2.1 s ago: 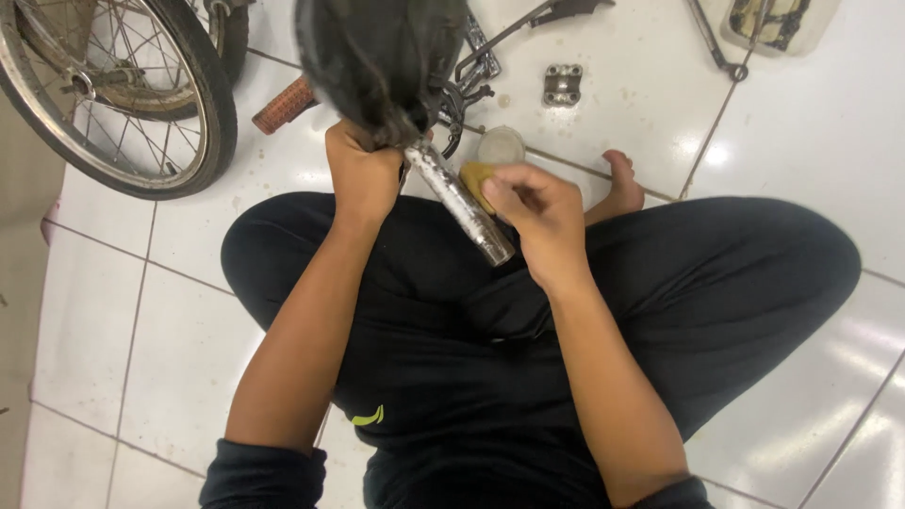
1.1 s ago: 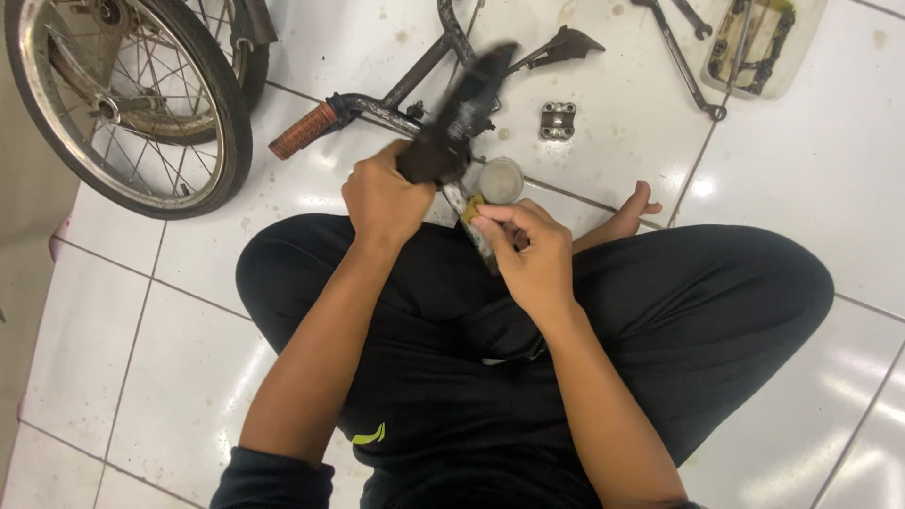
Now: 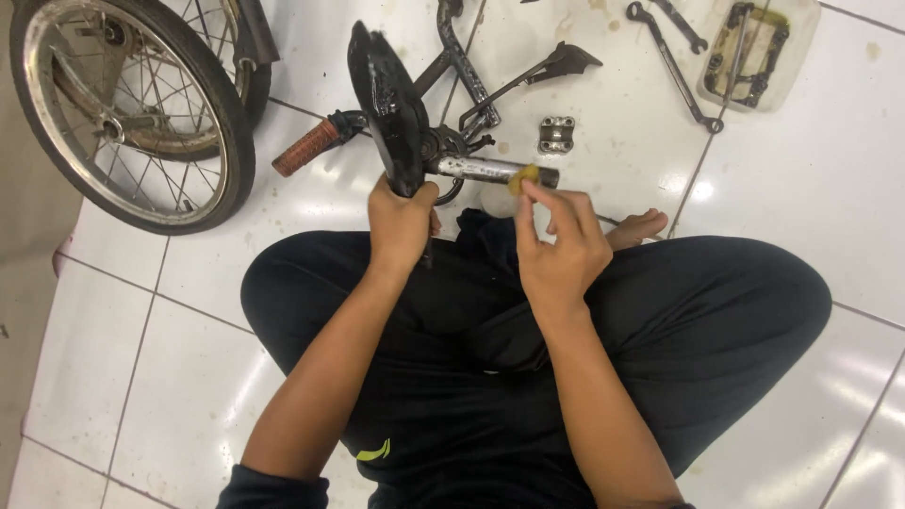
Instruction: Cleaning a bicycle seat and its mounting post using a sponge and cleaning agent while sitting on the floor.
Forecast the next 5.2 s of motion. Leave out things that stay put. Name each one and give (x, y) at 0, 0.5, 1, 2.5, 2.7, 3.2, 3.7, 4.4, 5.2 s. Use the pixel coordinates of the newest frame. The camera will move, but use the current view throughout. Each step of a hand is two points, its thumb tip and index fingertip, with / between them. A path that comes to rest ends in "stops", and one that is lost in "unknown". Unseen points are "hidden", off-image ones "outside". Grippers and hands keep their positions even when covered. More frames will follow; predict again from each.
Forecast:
black bicycle seat with metal post: (399, 124) (424, 153) (422, 160) (434, 148) (430, 150) (421, 149) (418, 146) (353, 95) (451, 148)
small yellow sponge: (525, 180) (533, 177) (485, 188) (572, 176) (599, 170) (564, 185) (571, 197) (550, 207) (495, 231)
left hand: (430, 187)/(427, 187) (446, 209)/(459, 218) (460, 206)/(463, 223) (462, 207)/(462, 230) (459, 204)/(462, 228) (452, 216)/(455, 213) (454, 211)/(453, 212) (404, 183)/(400, 202) (434, 219)/(428, 203)
right hand: (526, 185)/(523, 176) (535, 182)/(529, 175) (503, 183)/(494, 188) (593, 182)/(588, 178) (602, 182)/(594, 178) (569, 193)/(574, 177) (573, 193)/(574, 184) (553, 218)/(558, 204) (501, 226)/(500, 220)

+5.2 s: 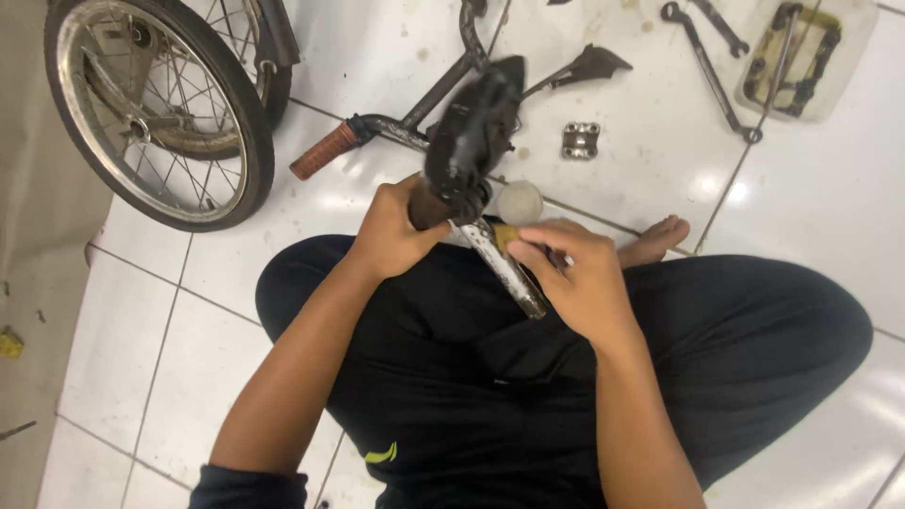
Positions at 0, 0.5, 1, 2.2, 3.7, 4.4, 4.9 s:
black bicycle seat with metal post: (467, 148) (412, 117) (424, 125) (422, 121) (447, 133) (460, 137) (433, 124)
small yellow sponge: (506, 238) (500, 204) (488, 212) (500, 197) (501, 210) (504, 208) (548, 208)
left hand: (446, 222)/(441, 204) (442, 193)/(441, 218) (454, 203)/(454, 220) (447, 194)/(441, 202) (472, 198)/(468, 209) (473, 204)/(475, 224) (458, 190)/(458, 205)
right hand: (513, 233)/(512, 227) (501, 226)/(493, 213) (499, 215)/(492, 217) (496, 198)/(485, 217) (492, 217)/(497, 243) (501, 203)/(496, 222) (541, 199)/(535, 200)

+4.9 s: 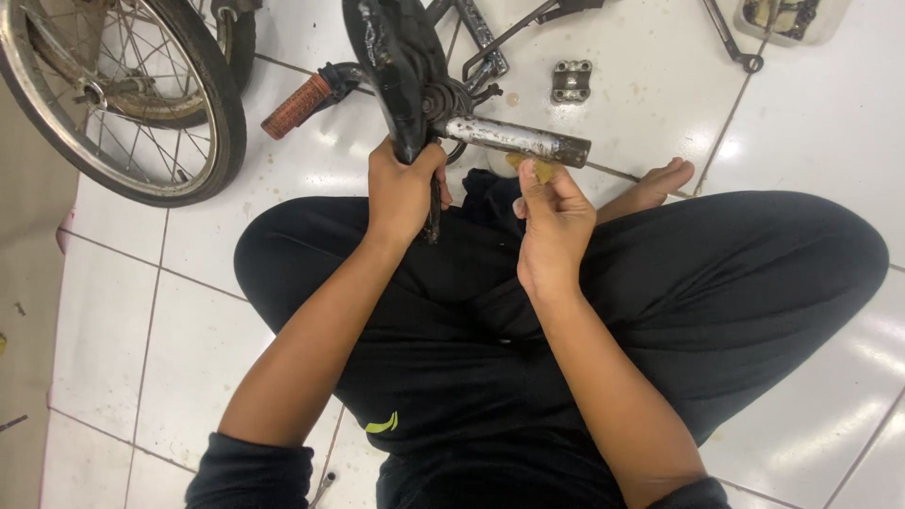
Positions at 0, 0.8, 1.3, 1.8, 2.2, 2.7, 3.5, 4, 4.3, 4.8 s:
black bicycle seat with metal post: (404, 82) (328, 55) (341, 61) (430, 84) (445, 85) (466, 87) (435, 54) (399, 48) (370, 54) (384, 71)
small yellow sponge: (532, 167) (553, 161) (538, 159) (485, 171) (493, 162) (491, 175) (380, 167) (371, 167) (370, 222) (393, 243)
left hand: (436, 153)/(438, 169) (381, 137)/(383, 156) (382, 145)/(383, 150) (420, 166)/(413, 143) (431, 162)/(413, 133) (445, 180)/(420, 134) (387, 122)/(432, 142) (364, 108)/(412, 108) (338, 100)/(390, 96) (347, 104)/(394, 102)
right hand: (524, 157)/(518, 159) (555, 162)/(557, 141) (527, 154)/(536, 131) (498, 169)/(483, 142) (497, 161)/(495, 144) (497, 163)/(506, 146) (404, 154)/(405, 163) (391, 172)/(396, 177) (386, 211)/(388, 211) (407, 227)/(408, 229)

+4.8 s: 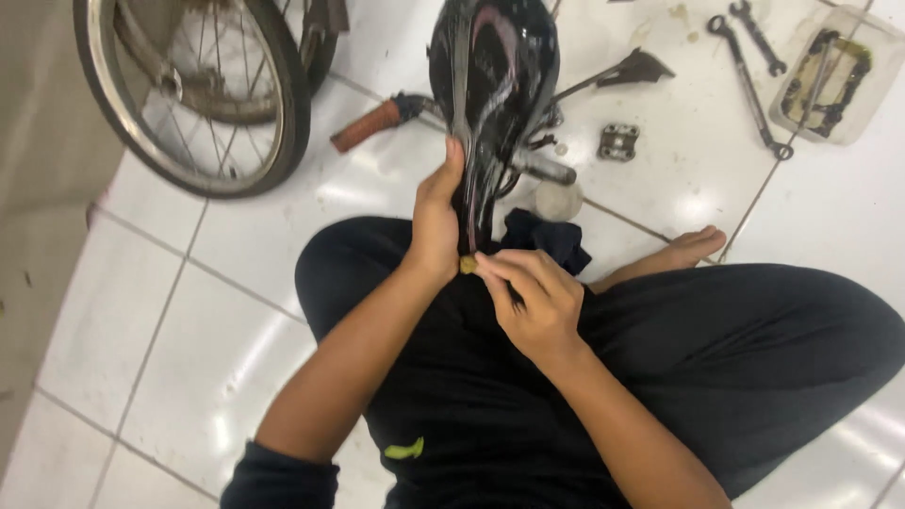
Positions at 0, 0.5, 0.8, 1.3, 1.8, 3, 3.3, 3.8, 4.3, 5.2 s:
black bicycle seat with metal post: (488, 106) (511, 94) (507, 99) (516, 99) (594, 122) (547, 143) (547, 136) (539, 122) (525, 114) (500, 108)
small yellow sponge: (468, 263) (481, 240) (472, 248) (492, 236) (597, 188) (586, 177) (550, 187) (549, 172) (549, 178) (568, 181)
left hand: (458, 131)/(481, 133) (472, 142)/(491, 145) (485, 139)/(480, 135) (486, 150)/(489, 138) (554, 214)/(530, 161) (495, 208)/(467, 190) (492, 204)/(461, 187) (493, 196)/(462, 186) (490, 185)/(461, 179) (485, 166)/(452, 172)
right hand: (485, 250)/(484, 253) (492, 235)/(498, 241) (485, 241)/(488, 242) (502, 232)/(504, 230) (593, 193)/(587, 169) (591, 178)/(577, 179) (553, 186)/(565, 177) (556, 176)/(563, 170) (553, 179)/(561, 171) (574, 183)/(579, 174)

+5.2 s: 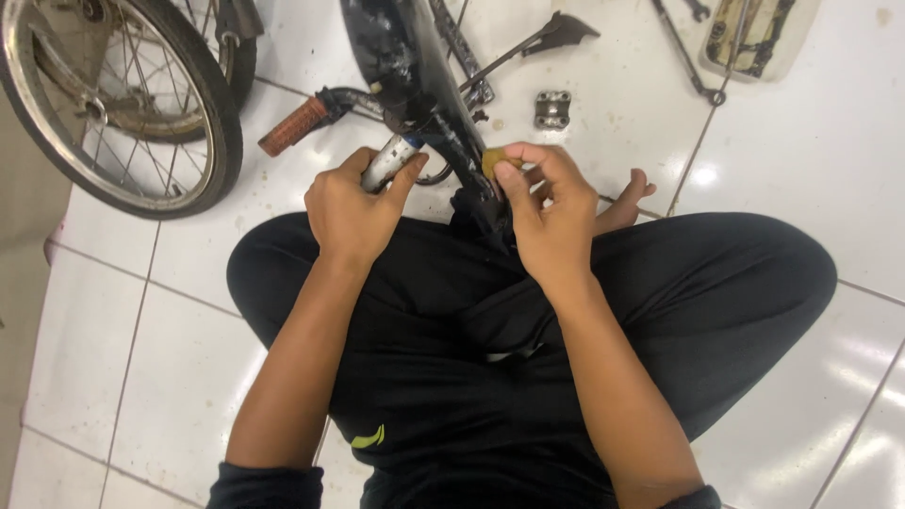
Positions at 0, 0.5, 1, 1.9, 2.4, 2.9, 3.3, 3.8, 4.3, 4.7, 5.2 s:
black bicycle seat with metal post: (421, 96) (384, 85) (389, 82) (498, 163) (505, 172) (503, 164) (495, 164) (480, 199) (478, 218) (457, 213) (449, 188)
small yellow sponge: (495, 161) (488, 187) (495, 201) (502, 162) (517, 142) (534, 134) (537, 149) (544, 155) (547, 153) (533, 145) (512, 143)
left hand: (417, 158)/(387, 169) (401, 144)/(383, 181) (403, 146)/(385, 185) (454, 215)/(416, 199) (453, 219)/(421, 198) (442, 211)/(414, 190) (435, 209)/(409, 193) (429, 212)/(405, 212) (436, 210)/(407, 215) (424, 196)/(402, 211) (428, 189)/(401, 208)
right hand: (500, 163)/(506, 152) (496, 177)/(502, 167) (492, 196)/(497, 181) (510, 155)/(517, 146) (522, 146)/(529, 148) (538, 130)/(542, 129) (538, 147)/(547, 150) (550, 147)/(564, 142) (568, 135)/(569, 129) (541, 139)/(545, 134) (523, 132)/(523, 128)

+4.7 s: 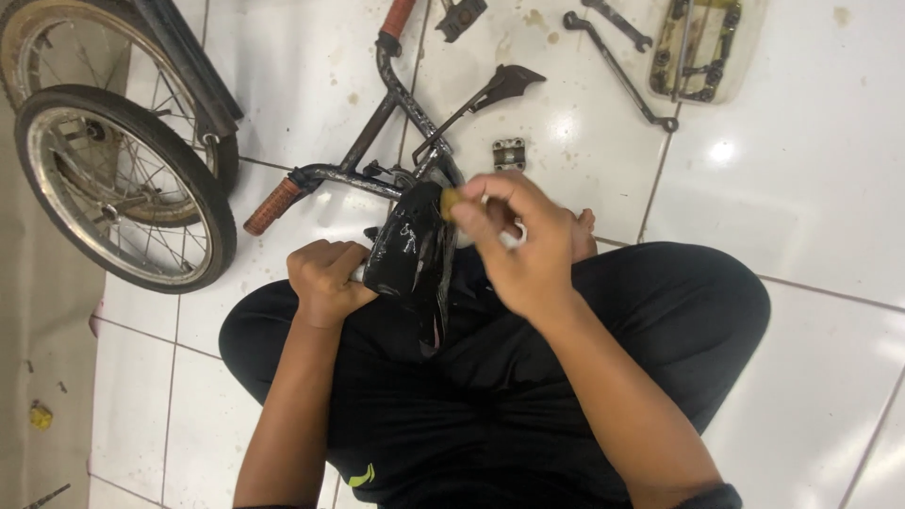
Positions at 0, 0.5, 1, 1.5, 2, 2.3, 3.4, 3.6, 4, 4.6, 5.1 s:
black bicycle seat with metal post: (417, 257) (403, 238) (414, 213) (402, 205) (401, 187) (395, 169) (400, 158) (397, 161) (384, 160) (356, 154) (344, 157)
small yellow sponge: (451, 204) (417, 213) (419, 233) (401, 243) (389, 254) (392, 254) (402, 259) (392, 217) (407, 242) (406, 231) (413, 259)
left hand: (383, 246)/(365, 262) (383, 241)/(360, 261) (397, 252)/(370, 245) (393, 254)/(370, 242) (393, 254)/(369, 239) (384, 236)/(361, 233) (385, 231)/(360, 226) (380, 224)/(357, 224) (379, 222)/(355, 221) (363, 210)/(353, 226) (365, 215)/(364, 238)
right hand: (457, 198)/(462, 192) (426, 202)/(425, 198) (430, 224)/(430, 220) (412, 234)/(412, 230) (400, 246)/(403, 241) (403, 245)/(407, 241) (403, 248)/(404, 245) (393, 216)/(394, 212) (410, 232)/(411, 230) (407, 216)/(407, 213) (418, 246)/(411, 238)

